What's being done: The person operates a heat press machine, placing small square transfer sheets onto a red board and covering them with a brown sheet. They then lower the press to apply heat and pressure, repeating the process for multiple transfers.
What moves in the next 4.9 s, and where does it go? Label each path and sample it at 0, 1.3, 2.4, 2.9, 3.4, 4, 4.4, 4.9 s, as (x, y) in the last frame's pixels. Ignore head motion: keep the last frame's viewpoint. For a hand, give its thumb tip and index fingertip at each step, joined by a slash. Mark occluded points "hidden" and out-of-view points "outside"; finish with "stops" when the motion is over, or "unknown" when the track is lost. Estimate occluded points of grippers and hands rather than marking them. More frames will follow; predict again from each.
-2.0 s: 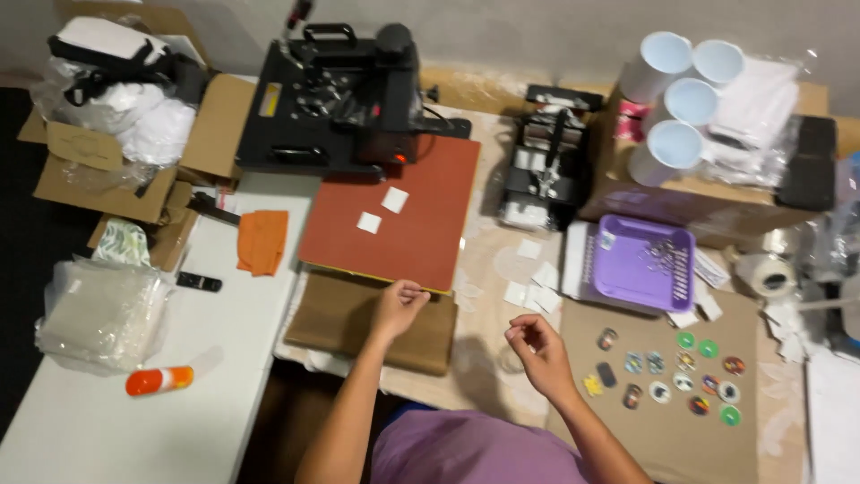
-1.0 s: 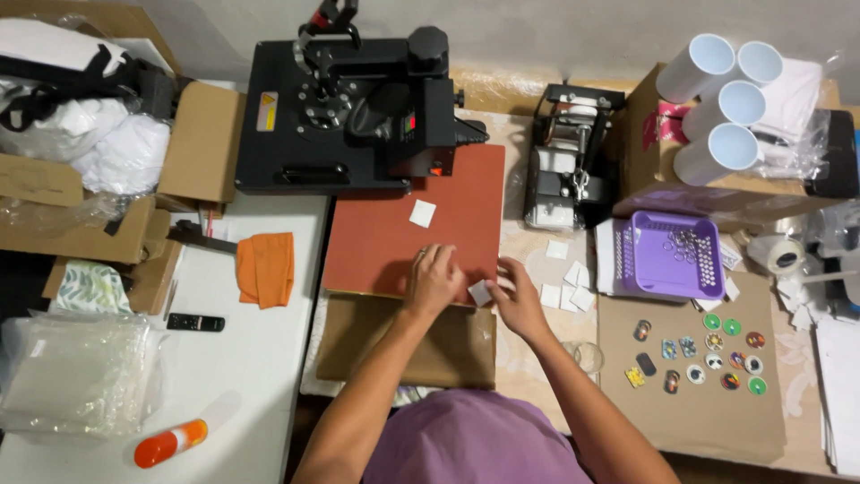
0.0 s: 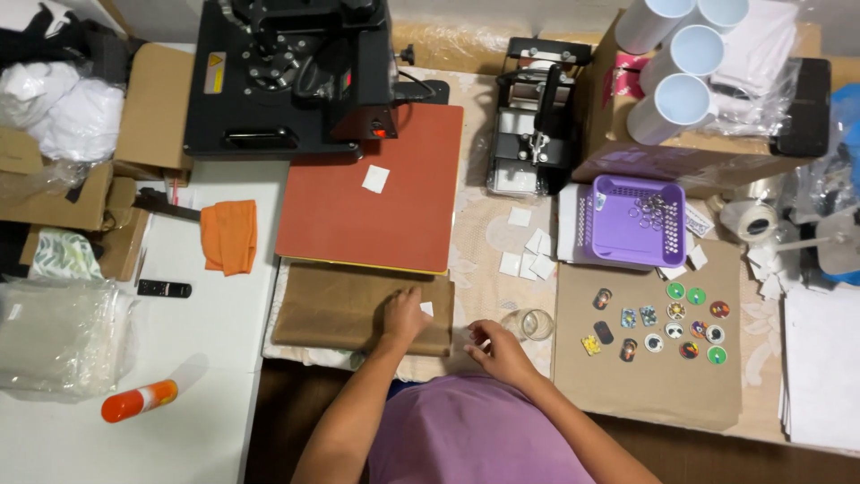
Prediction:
white square transfer paper: (426, 309) (654, 372) (769, 372) outside (840, 393) (849, 391) (849, 389) (836, 372)
left hand: (424, 312)/(418, 297) (632, 390)/(638, 333) (753, 393)/(747, 339) (846, 408)/(852, 356) (820, 405)/(836, 371) (807, 393)/(829, 364) (802, 365)/(804, 363) (755, 342)/(755, 349)
right hand: (468, 350)/(469, 329) (632, 368)/(649, 371) (715, 377)/(730, 349) (807, 377)/(804, 367) (774, 369)/(775, 364) (784, 373)/(780, 362) (784, 371)/(780, 363) (779, 360)/(776, 361)

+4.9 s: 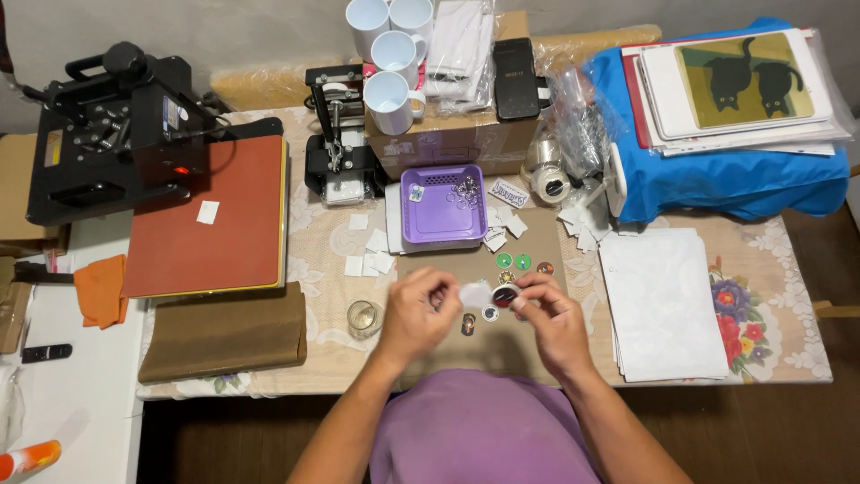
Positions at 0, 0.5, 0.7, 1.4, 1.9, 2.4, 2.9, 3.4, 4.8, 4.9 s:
white square transfer paper: (473, 294) (443, 319) (452, 331) (465, 337) (467, 338) (463, 340) (458, 335) (480, 311) hidden hidden
dark round printed badge: (504, 294) (528, 298) (524, 281) stops
left hand: (454, 287)/(455, 292) (426, 319)/(428, 319) (435, 333)/(439, 330) (448, 337)/(452, 336) (452, 335)/(455, 336) (446, 340)/(451, 339) (442, 335)/(447, 334) (461, 314)/(466, 308) (235, 258)/(232, 259) (220, 237)/(212, 237)
right hand: (516, 302)/(516, 303) (534, 303)/(535, 302) (539, 293)/(543, 285) (528, 310)/(541, 289) (532, 308)/(535, 285) (512, 288)/(509, 273) (511, 289)/(499, 271) (476, 322)/(475, 293) (290, 296)/(293, 294) (275, 313)/(278, 312)

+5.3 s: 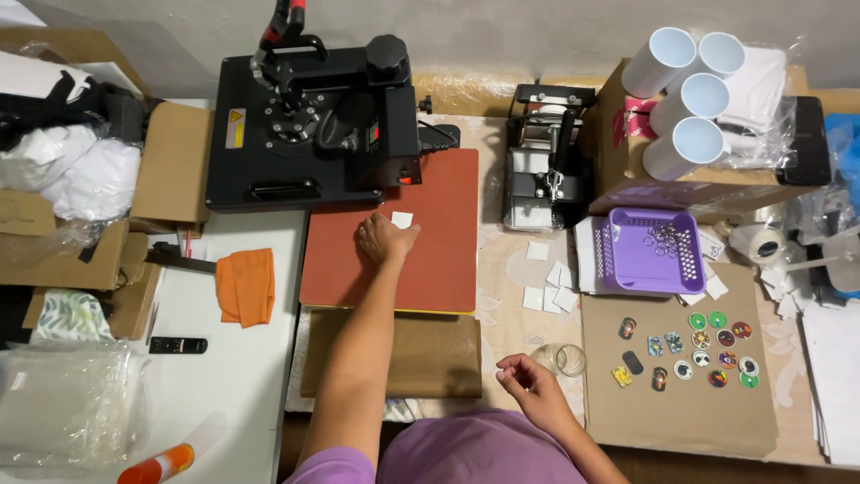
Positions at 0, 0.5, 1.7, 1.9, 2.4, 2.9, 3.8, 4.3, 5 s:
white square transfer paper: (400, 221) (507, 305) (810, 428) (813, 427) (821, 423) (811, 432) (806, 440) (801, 435) (792, 425)
left hand: (416, 227)/(383, 219) (501, 326)/(497, 295) (793, 432)/(770, 370) (796, 428)/(771, 369) (795, 417)/(776, 364) (784, 425)/(764, 371) (793, 441)/(760, 378) (779, 429)/(752, 374) (785, 432)/(754, 373)
right hand: (500, 373)/(498, 371) (522, 318)/(524, 289) (807, 437)/(825, 445) (807, 436)/(833, 446) (820, 431)/(846, 443) (813, 439)/(838, 445) (804, 453)/(825, 459) (810, 452)/(825, 450) (793, 436)/(814, 447)

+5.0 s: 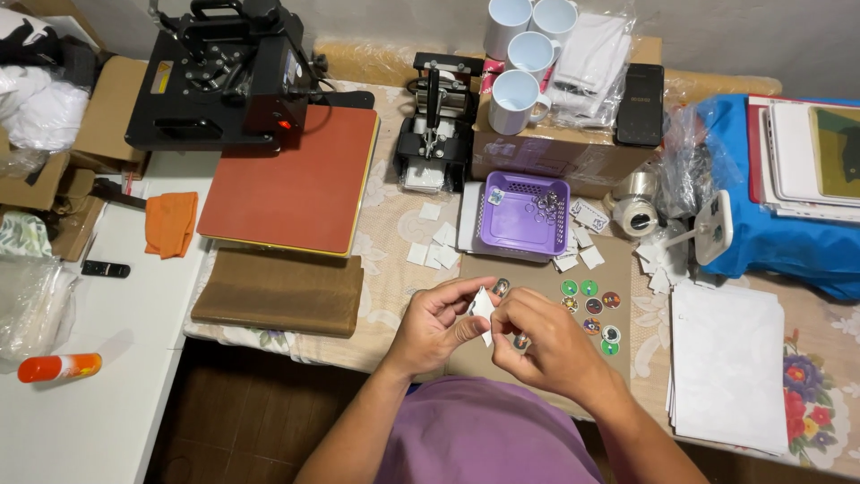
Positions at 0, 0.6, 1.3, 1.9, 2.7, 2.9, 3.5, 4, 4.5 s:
white square transfer paper: (481, 312) (482, 307) (492, 305) (520, 304) (484, 307) (478, 307) (516, 310) (585, 252) (580, 236)
yellow and blue round badge: hidden hidden hidden (535, 315) (542, 284) (537, 273) stops
left hand: (486, 323)/(493, 282) (482, 312)/(493, 279) (465, 291)/(486, 280) (525, 324)/(518, 278) (480, 315)/(468, 288) (474, 315)/(463, 290) (510, 318)/(514, 288) (499, 336)/(501, 317) (470, 342)/(472, 337)
right hand: (498, 330)/(503, 335) (499, 330)/(496, 331) (503, 332)/(507, 330) (533, 340)/(531, 294) (534, 292)/(540, 277) (535, 294)/(546, 278) (517, 326)/(522, 312) (586, 259)/(597, 257) (516, 318)/(519, 312)

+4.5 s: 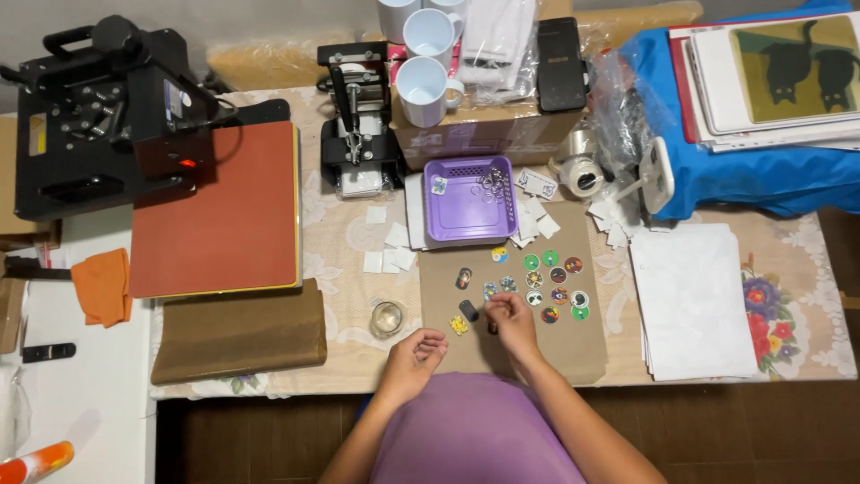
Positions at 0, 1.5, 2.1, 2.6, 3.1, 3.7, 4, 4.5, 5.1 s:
small white square transfer sheet: (372, 261) (340, 263) (217, 269) (206, 239) stops
small white square transfer sheet: (403, 257) (403, 257) (403, 257) (405, 250) (399, 249) (394, 253) (297, 227) (265, 228) (257, 227)
left hand: (444, 347)/(445, 341) (297, 319)/(299, 307) (219, 276)/(223, 273) (222, 289)/(213, 286) (244, 341)/(246, 341) (258, 322)/(257, 324) (261, 326)/(262, 324) (251, 335)/(251, 333) (260, 238)/(241, 228)
right hand: (487, 307)/(489, 300) (347, 269)/(350, 258) (282, 301)/(289, 288) (395, 266)/(412, 253) (391, 259)/(410, 244) (370, 269)/(392, 246) (260, 246)/(281, 215) (364, 236)/(388, 224) (370, 262)/(399, 251)

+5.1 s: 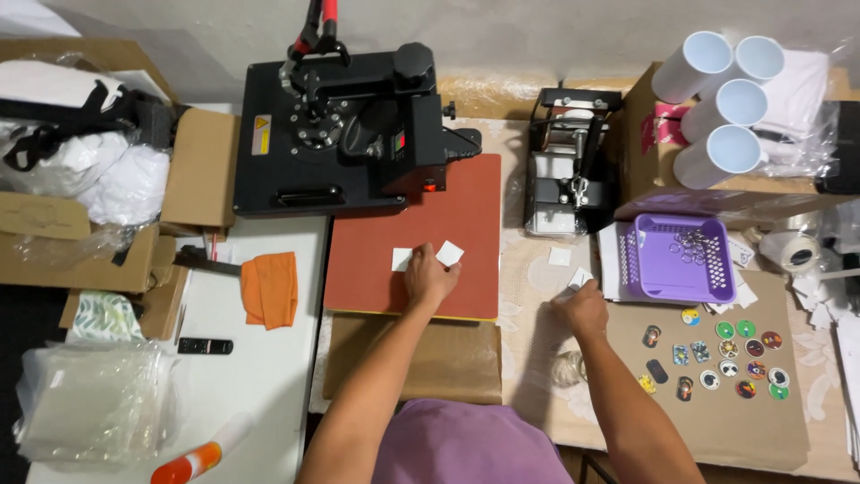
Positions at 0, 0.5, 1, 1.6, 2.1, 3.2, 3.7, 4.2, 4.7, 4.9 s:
small white square transfer sheet: (564, 296) (485, 236) (430, 214) (420, 215) (416, 217) (421, 218) hidden hidden hidden hidden
brown protective sheet: (413, 358) (413, 358) (413, 358) (413, 358) (413, 358) (401, 362) (417, 267) (428, 271) (418, 261) (416, 258)
left hand: (457, 266)/(432, 251) (466, 281)/(439, 274) (416, 355)/(403, 358) (390, 348)/(380, 352) (366, 352)/(356, 351) (289, 356)/(298, 355) (327, 264)/(332, 266) (342, 244)/(345, 246) (336, 259)/(316, 250) (338, 294)/(327, 289)
right hand: (552, 303)/(583, 296) (475, 244)/(495, 228) (434, 228)/(436, 216) (432, 226)/(435, 212) (429, 231)/(439, 211) (502, 360)/(498, 370) (505, 246)/(495, 250) (509, 227)/(505, 232) (500, 230)/(527, 220) (496, 279)/(522, 266)

